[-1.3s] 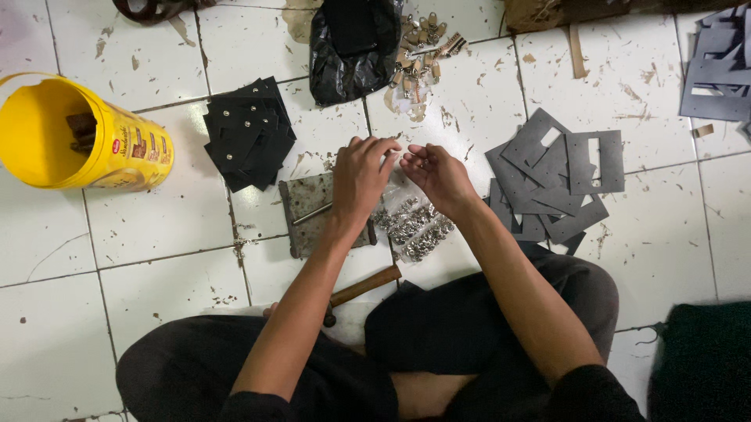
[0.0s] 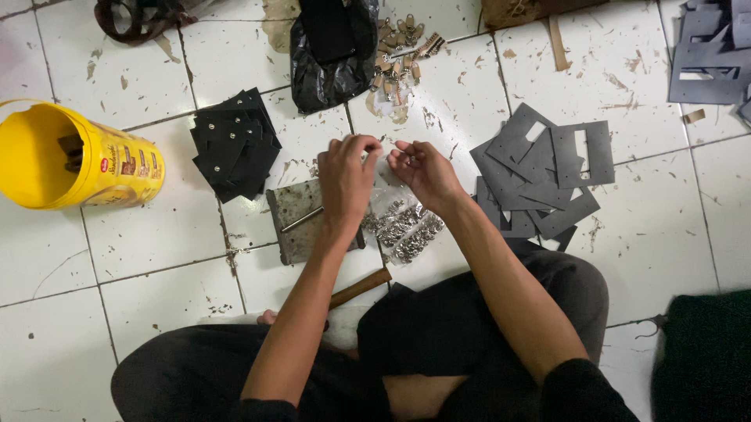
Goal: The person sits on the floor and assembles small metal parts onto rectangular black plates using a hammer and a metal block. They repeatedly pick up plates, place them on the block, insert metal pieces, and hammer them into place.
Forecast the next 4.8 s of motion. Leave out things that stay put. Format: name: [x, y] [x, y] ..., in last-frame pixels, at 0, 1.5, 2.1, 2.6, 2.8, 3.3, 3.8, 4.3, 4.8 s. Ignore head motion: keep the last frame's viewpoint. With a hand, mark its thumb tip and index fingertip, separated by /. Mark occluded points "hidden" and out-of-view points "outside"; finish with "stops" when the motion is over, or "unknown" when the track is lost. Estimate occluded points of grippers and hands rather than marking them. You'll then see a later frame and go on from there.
handful of small silver rivets: [410, 162] [445, 145] [411, 163] [460, 142] [459, 147] [451, 139] [433, 153] [264, 248] [238, 253]
left hand: [380, 149]/[378, 147] [396, 157]/[393, 153] [400, 158]/[396, 158] [345, 160]/[345, 155] [404, 137]/[402, 126] [410, 120]/[406, 118] [432, 148]/[432, 145] [222, 256]/[224, 249] [230, 258]/[220, 252]
right hand: [415, 141]/[396, 144] [453, 127]/[432, 126] [418, 142]/[403, 149] [473, 124]/[453, 125] [469, 128]/[451, 131] [460, 123]/[441, 125] [443, 134]/[424, 132] [253, 231]/[249, 238] [237, 236]/[237, 236]

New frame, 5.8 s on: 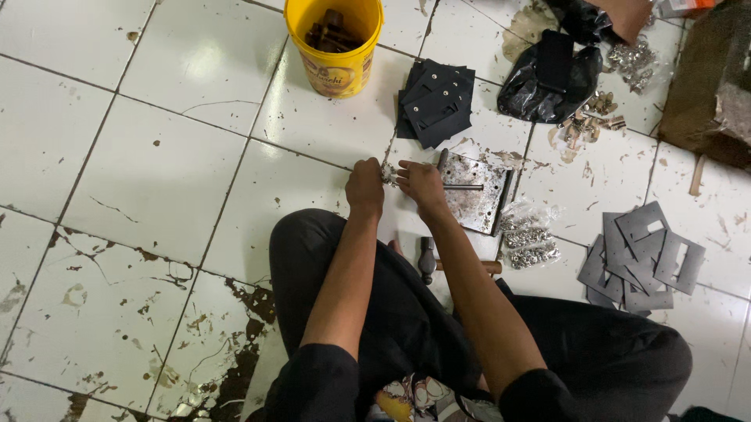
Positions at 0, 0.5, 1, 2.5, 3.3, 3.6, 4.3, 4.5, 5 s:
left hand: [374, 184]/[376, 177] [375, 179]/[375, 172] [380, 176]/[376, 165] [527, 236]/[529, 228] [522, 241]/[525, 228] [521, 245]/[526, 227] [521, 250]/[529, 224] [520, 251]/[529, 224] [522, 243]/[529, 226]
right hand: [408, 164]/[398, 161] [407, 143]/[401, 138] [397, 158]/[394, 158] [544, 226]/[541, 216] [536, 220]/[533, 213] [550, 209]/[547, 203] [568, 199]/[562, 190] [575, 201]/[567, 193] [547, 228]/[544, 215]

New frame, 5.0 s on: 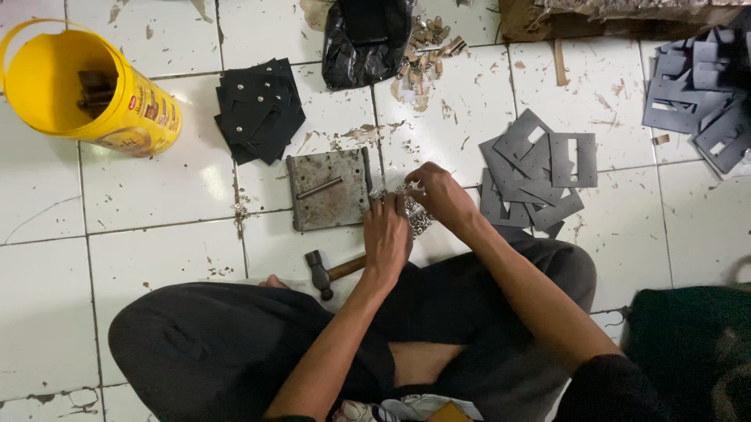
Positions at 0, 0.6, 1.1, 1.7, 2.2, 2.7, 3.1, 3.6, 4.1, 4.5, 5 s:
pinch of small silver rivet caps: hidden hidden hidden hidden hidden hidden [408, 186] [420, 165] [412, 146] stops
left hand: [399, 218]/[399, 198] [405, 222]/[398, 198] [400, 215]/[397, 195] [401, 216]/[392, 219] [403, 215]/[393, 194] [401, 215]/[395, 191] [398, 216]/[395, 194] [398, 215]/[395, 193] [401, 211]/[396, 190] [402, 221]/[399, 197] [397, 218]/[395, 200]
right hand: [415, 194]/[408, 181] [408, 190]/[403, 179] [405, 189]/[399, 177] [403, 187]/[398, 183] [404, 188]/[401, 185] [416, 181]/[416, 175] [407, 190]/[407, 186] [417, 165]/[417, 158] [416, 148]/[413, 143] [420, 146]/[409, 140] [417, 185]/[411, 182]

